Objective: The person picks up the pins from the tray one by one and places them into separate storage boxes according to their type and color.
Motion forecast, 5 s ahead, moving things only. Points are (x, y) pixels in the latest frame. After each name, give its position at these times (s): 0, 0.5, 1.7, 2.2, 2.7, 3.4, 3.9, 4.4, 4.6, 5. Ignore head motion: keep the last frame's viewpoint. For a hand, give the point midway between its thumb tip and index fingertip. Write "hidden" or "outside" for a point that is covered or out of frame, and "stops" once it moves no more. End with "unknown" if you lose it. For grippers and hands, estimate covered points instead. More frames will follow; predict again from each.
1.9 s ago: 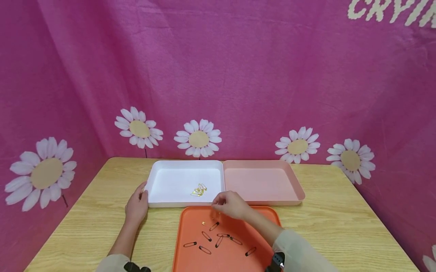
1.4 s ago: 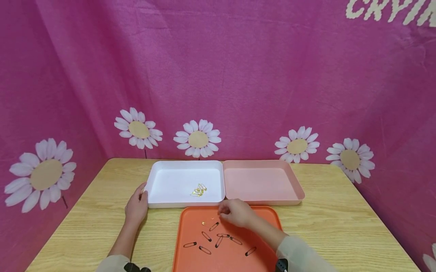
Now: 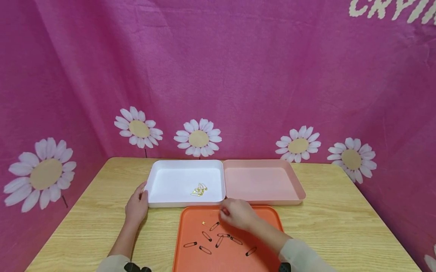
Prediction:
gold safety pin: (221, 212) (222, 199) (206, 186) (200, 184) (201, 185) (201, 186) hidden hidden hidden hidden
right hand: (224, 208) (222, 199) (213, 185) (208, 183) (207, 183) (207, 184) (208, 189) (210, 203) (212, 211) (214, 219)

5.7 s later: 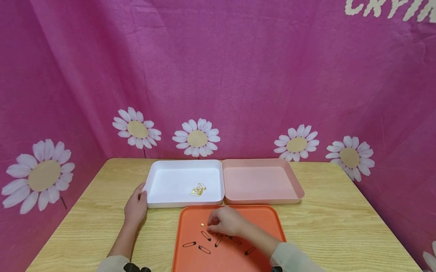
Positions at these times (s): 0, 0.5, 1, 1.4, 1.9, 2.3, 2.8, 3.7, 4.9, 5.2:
gold safety pin: (204, 226) (204, 225) (205, 212) (203, 204) (201, 194) (199, 190) (197, 188) (194, 187) hidden hidden
right hand: (211, 224) (212, 221) (212, 210) (211, 201) (208, 192) (206, 188) (204, 186) (202, 185) (208, 178) (218, 175)

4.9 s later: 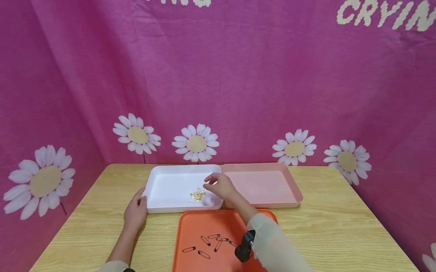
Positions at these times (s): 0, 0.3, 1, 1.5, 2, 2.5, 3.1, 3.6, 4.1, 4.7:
black safety pin: (189, 249) (189, 249) (189, 249) (189, 249) (189, 249) (189, 249) (189, 249) (190, 249) (191, 250) (192, 241)
left hand: (149, 189) (150, 188) (147, 188) (149, 182) (165, 179) (189, 188) (198, 231) (192, 247) (191, 244) (191, 239)
right hand: (208, 182) (217, 179) (255, 169) (286, 168) (296, 179) (292, 183) stops

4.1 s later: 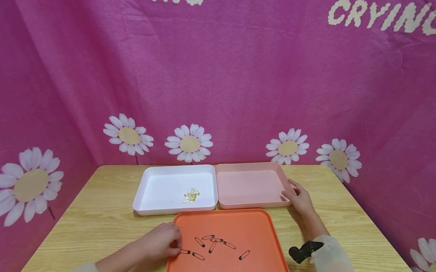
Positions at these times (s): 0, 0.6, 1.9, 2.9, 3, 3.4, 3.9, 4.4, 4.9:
black safety pin: (185, 252) (186, 242) (206, 190) (229, 174) (229, 174) (228, 175) (231, 178) (232, 191) (232, 191)
left hand: (185, 246) (185, 240) (205, 191) (227, 178) (228, 177) (226, 178) (229, 181) (230, 181) (230, 186)

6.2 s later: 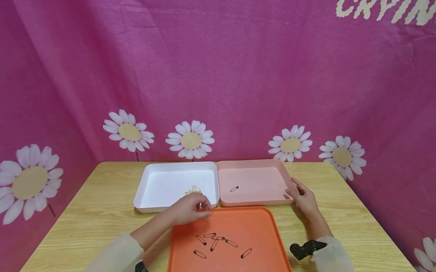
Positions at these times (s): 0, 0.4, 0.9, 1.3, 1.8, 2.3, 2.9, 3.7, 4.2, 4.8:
black safety pin: (202, 240) (202, 240) (202, 240) (202, 240) (202, 223) (207, 205) (212, 195) (223, 182) (230, 177) (231, 175)
left hand: (214, 209) (202, 227) (202, 233) (200, 233) (201, 220) (206, 205) (210, 195) (220, 183) (226, 180) (227, 177)

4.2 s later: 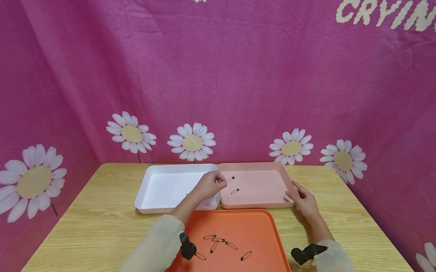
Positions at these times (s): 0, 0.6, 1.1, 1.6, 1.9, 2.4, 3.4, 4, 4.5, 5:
left hand: (227, 181) (228, 179) (232, 178) (235, 181) (235, 181) (231, 188) (217, 216) (201, 245) (199, 249) (198, 248)

